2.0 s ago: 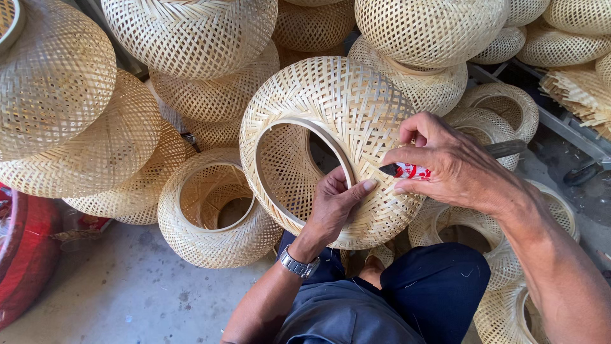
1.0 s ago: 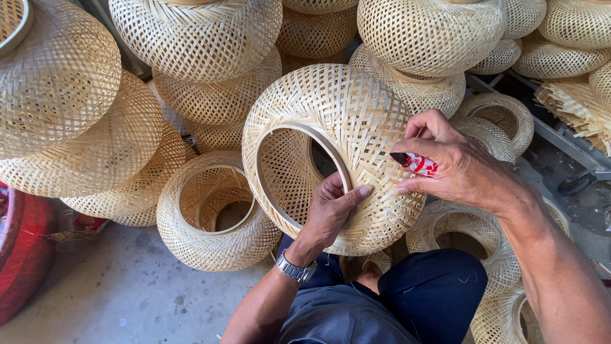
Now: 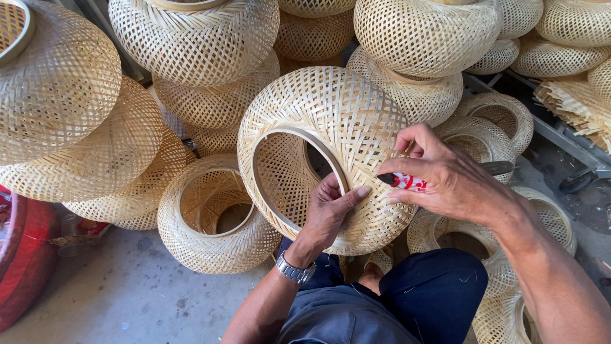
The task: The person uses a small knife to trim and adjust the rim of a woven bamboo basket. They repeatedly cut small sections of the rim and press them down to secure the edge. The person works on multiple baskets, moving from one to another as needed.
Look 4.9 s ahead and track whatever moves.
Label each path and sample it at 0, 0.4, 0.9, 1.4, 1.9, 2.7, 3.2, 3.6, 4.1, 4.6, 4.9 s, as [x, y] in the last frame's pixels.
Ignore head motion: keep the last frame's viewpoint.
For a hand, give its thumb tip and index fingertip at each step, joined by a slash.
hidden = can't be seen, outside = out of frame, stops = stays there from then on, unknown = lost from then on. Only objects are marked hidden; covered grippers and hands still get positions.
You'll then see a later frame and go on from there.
round woven bamboo basket: [328, 160] [328, 160] [327, 159] [326, 158] [326, 157] [325, 138] [313, 145] [309, 147] stops
knife with red-and-white wrapped blade and wooden handle: [409, 182] [404, 181] [400, 182] [405, 180] [432, 167] [432, 174] [387, 173] [378, 169] [369, 164] [424, 149] [402, 169]
left hand: [364, 191]/[367, 178] [365, 192]/[369, 178] [359, 188]/[364, 179] [361, 190]/[364, 177] [356, 187]/[356, 169] [320, 135]/[328, 136] [325, 146]/[330, 152] [323, 146]/[329, 150] [321, 148]/[328, 155] [312, 149]/[320, 153] [305, 146]/[313, 152]
right hand: [393, 205]/[382, 176] [391, 207]/[377, 170] [389, 207]/[380, 174] [388, 204]/[375, 175] [397, 185]/[415, 133] [420, 182]/[417, 163] [372, 180]/[392, 131] [370, 183]/[377, 147] [360, 174]/[364, 132] [420, 146]/[429, 117] [396, 177]/[406, 133]

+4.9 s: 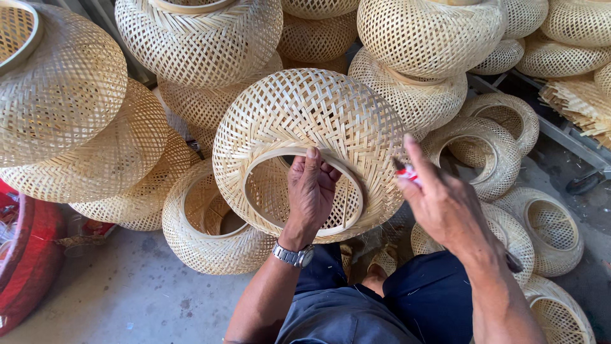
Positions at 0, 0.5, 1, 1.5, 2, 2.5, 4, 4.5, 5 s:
round woven bamboo basket: [310, 153] [315, 156] [323, 158] [323, 159] [323, 159] [320, 157] [314, 156] [312, 156] [319, 159]
knife with red-and-white wrapped blade and wooden handle: [408, 175] [396, 169] [395, 189] [392, 185] [403, 180] [395, 194] [376, 187] [386, 180] [389, 184]
left hand: [309, 152]/[317, 158] [309, 152]/[318, 157] [323, 156]/[330, 159] [326, 157]/[333, 159] [325, 157]/[331, 161] [347, 164]/[338, 156] [340, 161]/[337, 156] stops
right hand: [401, 183]/[411, 139] [392, 180]/[388, 142] [392, 203]/[386, 147] [387, 198]/[384, 151] [391, 199]/[376, 166] [385, 202]/[399, 153] [378, 198]/[365, 153] [386, 197]/[361, 170] [399, 195]/[362, 175]

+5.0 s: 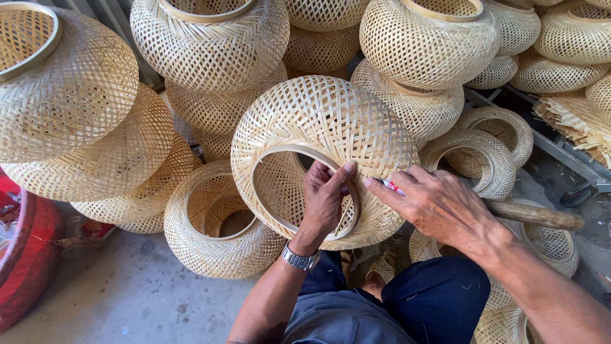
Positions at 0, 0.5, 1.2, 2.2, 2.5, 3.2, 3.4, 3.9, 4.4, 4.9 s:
knife with red-and-white wrapped blade and wooden handle: [392, 186] [393, 185] [393, 186] [410, 197] [392, 195] [398, 181] [437, 155] [409, 176] [414, 181] [426, 175]
left hand: [347, 166]/[344, 164] [351, 168]/[350, 165] [356, 166]/[353, 164] [355, 169]/[355, 163] [353, 166]/[354, 160] [347, 167]/[348, 162] [347, 167]/[346, 165] [368, 184]/[357, 165] [370, 187]/[359, 173] [366, 192]/[358, 168]
right hand: [401, 197]/[366, 177] [402, 195]/[368, 175] [405, 196]/[374, 175] [404, 206]/[404, 159] [384, 205]/[384, 155] [390, 192]/[374, 168] [434, 160]/[434, 127] [405, 191]/[395, 142] [404, 195]/[378, 152] [409, 184]/[391, 156]

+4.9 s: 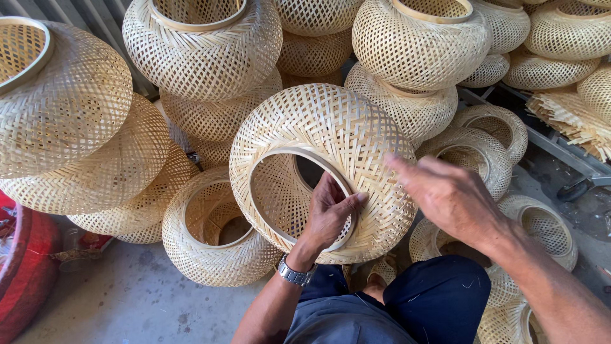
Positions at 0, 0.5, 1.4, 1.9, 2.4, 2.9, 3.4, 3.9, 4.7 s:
round woven bamboo basket: [323, 172] [327, 160] [325, 167] [330, 170] [332, 169] [333, 169] [332, 169] [333, 170] [358, 180]
knife with red-and-white wrapped blade and wooden handle: [422, 175] [431, 169] [398, 172] [401, 174] [397, 179] [414, 175] [413, 174] [429, 168] [439, 178]
left hand: [363, 194]/[355, 171] [356, 198]/[352, 171] [357, 192]/[356, 177] [361, 197]/[361, 179] [362, 197]/[362, 182] [354, 183]/[361, 175] [360, 186]/[359, 176] [360, 185]/[359, 170] [361, 194]/[368, 187]
right hand: [406, 184]/[386, 158] [421, 179]/[421, 152] [387, 178]/[396, 151] [393, 184]/[402, 157] [393, 186]/[401, 160] [396, 182]/[406, 153] [394, 183]/[404, 150] [407, 181]/[405, 140] [412, 206]/[405, 162]

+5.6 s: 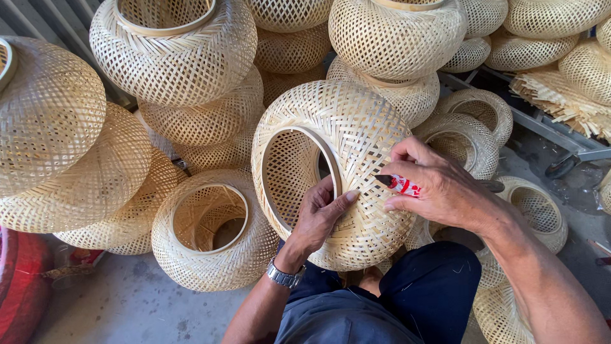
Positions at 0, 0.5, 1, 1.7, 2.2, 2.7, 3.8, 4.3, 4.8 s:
round woven bamboo basket: [334, 174] [331, 172] [331, 173] [325, 170] [316, 164] [312, 164] [320, 162] [310, 154] [298, 150]
knife with red-and-white wrapped blade and wooden handle: [405, 186] [394, 190] [391, 190] [423, 167] [423, 180] [396, 184] [406, 179] [431, 185] [404, 182]
left hand: [355, 194]/[360, 183] [355, 193]/[360, 178] [355, 195]/[359, 180] [348, 193]/[352, 175] [338, 183]/[338, 170] [338, 182]/[339, 173] [292, 170]/[303, 157] [293, 142]/[300, 128] [315, 161]/[318, 151]
right hand: [387, 211]/[383, 175] [380, 213]/[375, 179] [380, 213]/[376, 182] [392, 185]/[401, 150] [392, 187]/[404, 160] [373, 187]/[386, 167] [374, 189]/[394, 149] [402, 187]/[418, 156] [388, 183]/[398, 163]

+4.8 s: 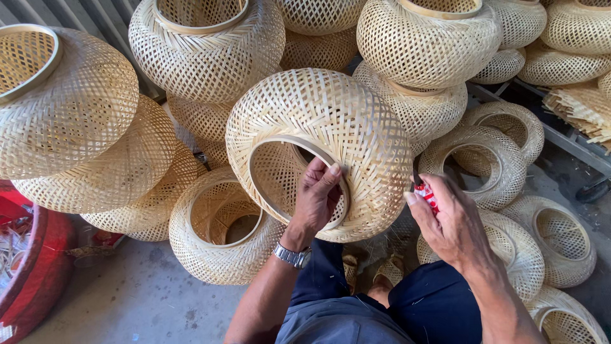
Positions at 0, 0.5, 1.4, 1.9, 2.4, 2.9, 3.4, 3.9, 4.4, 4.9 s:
round woven bamboo basket: [320, 155] [327, 164] [338, 170] stops
knife with red-and-white wrapped blade and wooden handle: [426, 196] [424, 191] [422, 189] [411, 216] [390, 215] [386, 215] [432, 185] [419, 191] [422, 197] [434, 175]
left hand: [335, 168]/[339, 157] [352, 177]/[348, 165] [365, 196]/[363, 164] [359, 190]/[361, 166] [360, 188]/[363, 166] [358, 188]/[361, 172] [363, 197]/[365, 179] [368, 198]/[368, 182] [375, 207]/[370, 182] [350, 188]/[358, 173]
right hand: [409, 196]/[420, 175] [404, 193]/[413, 158] [404, 199]/[406, 166] [393, 228]/[382, 188] [388, 225]/[372, 186] [389, 224]/[367, 184] [408, 201]/[403, 169] [401, 207]/[394, 176] [405, 207]/[399, 181] [404, 196]/[426, 139]

